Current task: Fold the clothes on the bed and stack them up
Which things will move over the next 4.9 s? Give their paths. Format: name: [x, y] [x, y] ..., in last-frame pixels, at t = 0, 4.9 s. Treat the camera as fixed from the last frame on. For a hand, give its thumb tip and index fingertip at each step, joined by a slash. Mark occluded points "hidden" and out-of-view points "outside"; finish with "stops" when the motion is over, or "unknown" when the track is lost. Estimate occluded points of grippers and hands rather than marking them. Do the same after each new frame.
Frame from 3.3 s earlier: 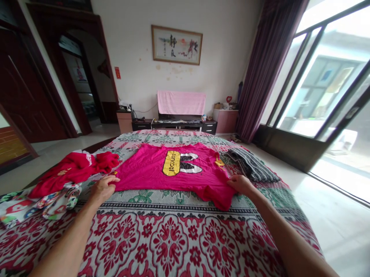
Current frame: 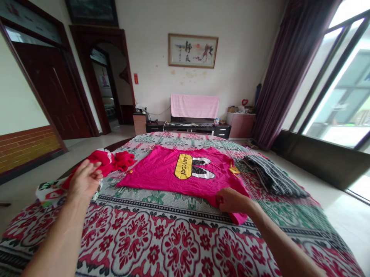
left hand: [103, 166]/[105, 165] [137, 169]/[136, 171]
right hand: [225, 207]/[221, 207] [245, 179]/[247, 180]

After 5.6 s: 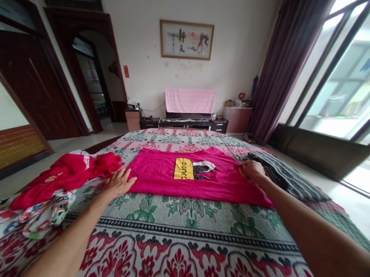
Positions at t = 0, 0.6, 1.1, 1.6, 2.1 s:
left hand: [134, 177]/[129, 168] [134, 177]/[129, 169] [134, 178]/[129, 169] [141, 174]/[143, 175] [140, 173]/[141, 165]
right hand: [242, 166]/[242, 168] [220, 172]/[211, 168] [219, 172]/[212, 168] [201, 187]/[196, 185] [201, 188]/[194, 183]

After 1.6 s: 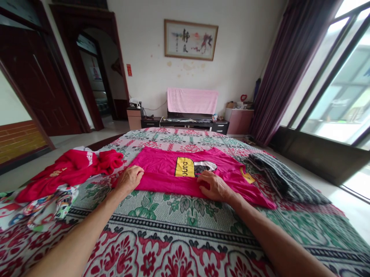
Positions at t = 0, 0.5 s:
left hand: [143, 172]/[144, 173] [142, 171]/[143, 163]

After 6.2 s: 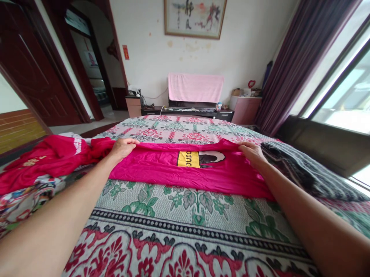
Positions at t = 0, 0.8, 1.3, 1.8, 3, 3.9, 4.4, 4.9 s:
right hand: [239, 148]/[236, 146] [229, 156]/[225, 154] [235, 161]/[227, 160] [225, 161]/[220, 161] [253, 172]/[256, 178] [259, 167]/[259, 171] [260, 174]/[261, 174] [259, 177]/[261, 182]

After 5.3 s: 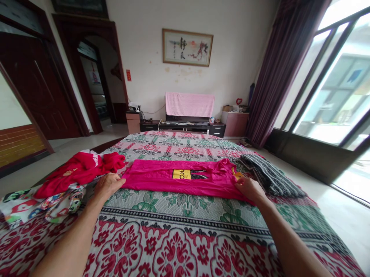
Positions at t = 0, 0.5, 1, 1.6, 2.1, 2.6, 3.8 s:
left hand: [124, 180]/[119, 186] [130, 174]/[131, 170] [130, 173]/[132, 171] [130, 173]/[133, 172] [130, 174]/[133, 172] [129, 174]/[132, 172] [126, 173]/[131, 172]
right hand: [236, 184]/[237, 185] [229, 171]/[226, 169] [223, 169]/[224, 167] [229, 164]/[228, 164] [229, 164]/[224, 162] [232, 162]/[229, 162] [210, 169]/[208, 171]

